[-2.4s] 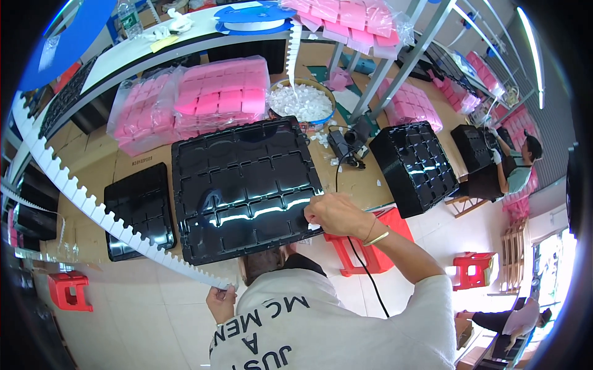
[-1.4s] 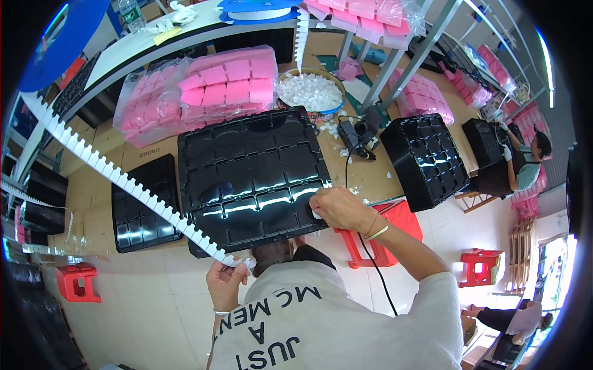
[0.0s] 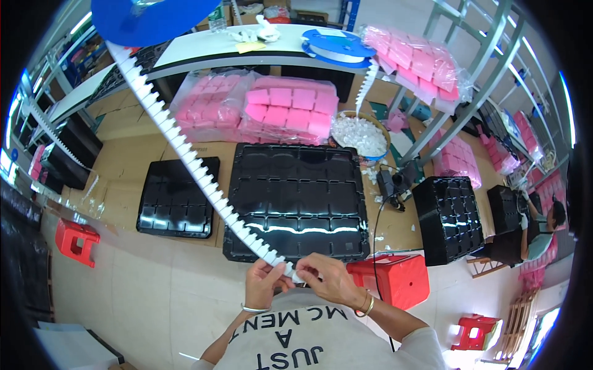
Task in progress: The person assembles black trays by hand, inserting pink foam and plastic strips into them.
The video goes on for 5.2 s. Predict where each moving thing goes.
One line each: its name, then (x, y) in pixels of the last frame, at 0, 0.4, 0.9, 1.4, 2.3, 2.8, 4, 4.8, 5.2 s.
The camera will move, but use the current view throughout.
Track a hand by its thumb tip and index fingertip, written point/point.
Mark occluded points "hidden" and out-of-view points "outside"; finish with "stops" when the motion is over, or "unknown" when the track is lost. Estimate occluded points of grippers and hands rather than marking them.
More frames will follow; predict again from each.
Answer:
white notched plastic strip: (188, 155) (142, 167) (149, 172) (144, 127) stops
small white adhesive tab: (298, 277) (344, 177) (334, 159) (335, 160) hidden hidden hidden hidden hidden
left hand: (282, 265)/(285, 262) (239, 279)/(236, 276) (216, 272)/(211, 274) (175, 261)/(173, 259) (245, 126)/(243, 120) (245, 115)/(245, 109) (236, 112)/(234, 113) (241, 99)/(240, 101) (241, 98)/(240, 99)
right hand: (302, 273)/(302, 269) (349, 173)/(349, 171) (336, 153)/(337, 151) (338, 157)/(336, 153) (363, 142)/(362, 139) (330, 104)/(332, 99) (317, 138)/(324, 102) (318, 126)/(320, 100) (320, 121)/(323, 100)

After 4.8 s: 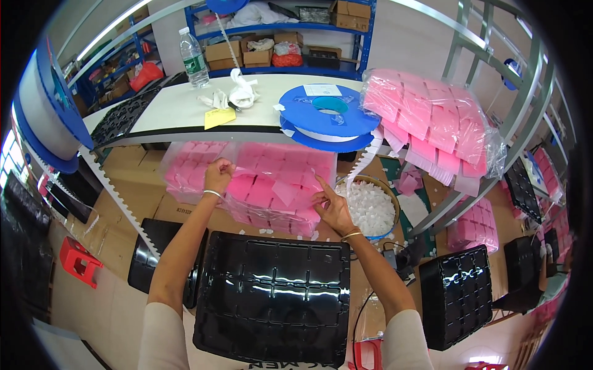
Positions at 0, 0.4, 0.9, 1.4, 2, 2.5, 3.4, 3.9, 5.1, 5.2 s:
pink slotted foam sheet: (278, 171) (275, 173) (271, 217) (268, 284) (261, 321) (272, 313) (272, 302) (274, 302) (264, 306) (261, 306)
left hand: (232, 166)/(231, 168) (231, 166)/(230, 168) (222, 221)/(222, 222) (213, 287)/(217, 288) (210, 328)/(216, 328) (210, 333)/(209, 330) (233, 245)/(217, 220) (228, 238)/(217, 224) (218, 335)/(204, 295) (216, 336)/(202, 295)
right hand: (315, 208)/(318, 175) (317, 201)/(322, 175) (330, 235)/(352, 206) (334, 310)/(362, 284) (332, 348)/(366, 327) (364, 325)/(373, 310) (335, 255)/(356, 235) (341, 254)/(357, 237) (335, 348)/(359, 311) (338, 347)/(358, 311)

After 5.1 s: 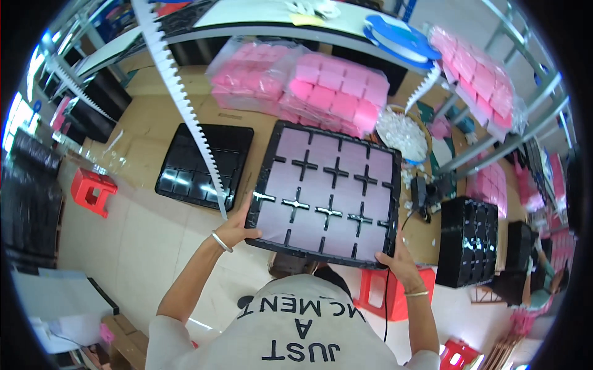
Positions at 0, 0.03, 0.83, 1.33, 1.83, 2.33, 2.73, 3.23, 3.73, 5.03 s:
black plastic tray: (326, 194) (323, 195) (128, 170) (186, 168) (204, 167) (204, 167) (199, 171) stops
white notched plastic strip: (185, 109) (185, 109) (185, 109) (185, 109) (185, 109) (185, 109) (194, 115) (91, 197) (164, 121) (151, 119)
small white adhesive tab: hidden hidden hidden hidden hidden hidden hidden (254, 245) (289, 148) (277, 164)
left hand: (262, 235)/(249, 193) (260, 237)/(248, 193) (158, 254)/(155, 248) (181, 198)/(185, 198) (208, 200)/(191, 211) (214, 199)/(192, 212) (230, 195)/(229, 194) (240, 235)/(243, 235) (239, 257)/(236, 261) (254, 242)/(255, 246)
right hand: (376, 256)/(397, 223) (378, 256)/(397, 222) outside/(313, 288) outside (356, 323)/(246, 345) (331, 265)/(269, 323) (290, 229)/(268, 241) (259, 245)/(262, 240) (293, 146)/(294, 143) (281, 160)/(283, 158)

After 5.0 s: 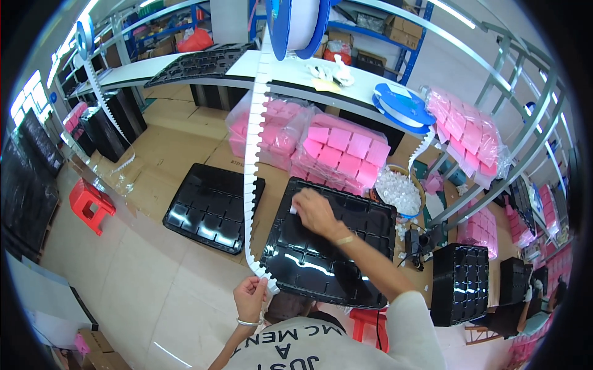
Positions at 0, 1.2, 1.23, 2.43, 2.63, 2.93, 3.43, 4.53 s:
white notched plastic strip: (252, 153) (238, 197) (249, 196) (215, 212) (244, 211) (258, 211) (246, 213) (223, 201)
small white adhesive tab: hidden hidden hidden hidden hidden hidden (282, 298) (374, 298)
left hand: (265, 278)/(265, 282) (260, 305)/(257, 308) (261, 306)/(257, 309) (267, 283)/(265, 286) (264, 283)/(263, 286) (263, 282)/(262, 285) (267, 288)/(266, 289) (268, 310)/(267, 309)
right hand: (298, 206)/(299, 204) (284, 266)/(287, 264) (283, 265)/(287, 263) (286, 265)/(288, 262) (284, 267)/(286, 265) (283, 265)/(286, 263) (286, 294)/(289, 291) (380, 294)/(380, 292)

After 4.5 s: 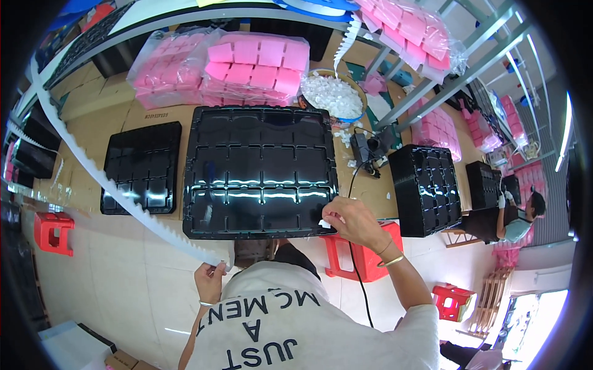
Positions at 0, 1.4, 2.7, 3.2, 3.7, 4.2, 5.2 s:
white notched plastic strip: (97, 176) (129, 131) (122, 132) (93, 150) (78, 159) (69, 175) (107, 103)
small white adhesive tab: (324, 223) (343, 147) hidden hidden hidden hidden hidden
small white adhesive tab: hidden hidden (234, 244) (283, 159) (312, 125) stops
left hand: (222, 263)/(222, 263) (229, 238)/(227, 234) (222, 238)/(226, 233) (183, 247)/(187, 253) (181, 239)/(180, 247) (173, 230)/(165, 227) unknown
right hand: (329, 218)/(330, 215) (348, 146)/(350, 142) (231, 235)/(233, 230) (292, 156)/(294, 152) (316, 122)/(318, 120) stops

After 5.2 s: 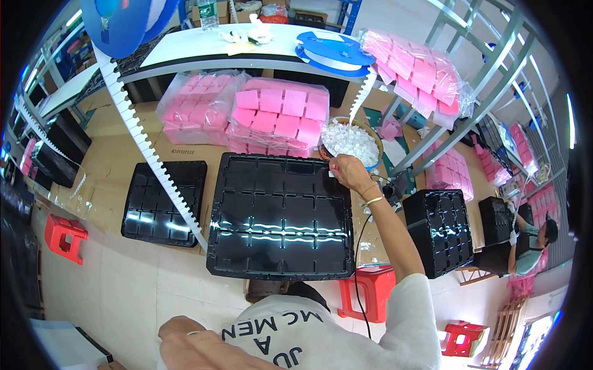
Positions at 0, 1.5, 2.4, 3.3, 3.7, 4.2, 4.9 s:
right hand: (334, 167)/(336, 167) (331, 168)/(334, 167) (353, 156)/(356, 160) (319, 133)/(318, 127) (318, 131)/(318, 128) (317, 118)/(316, 118) (322, 124)/(318, 124)

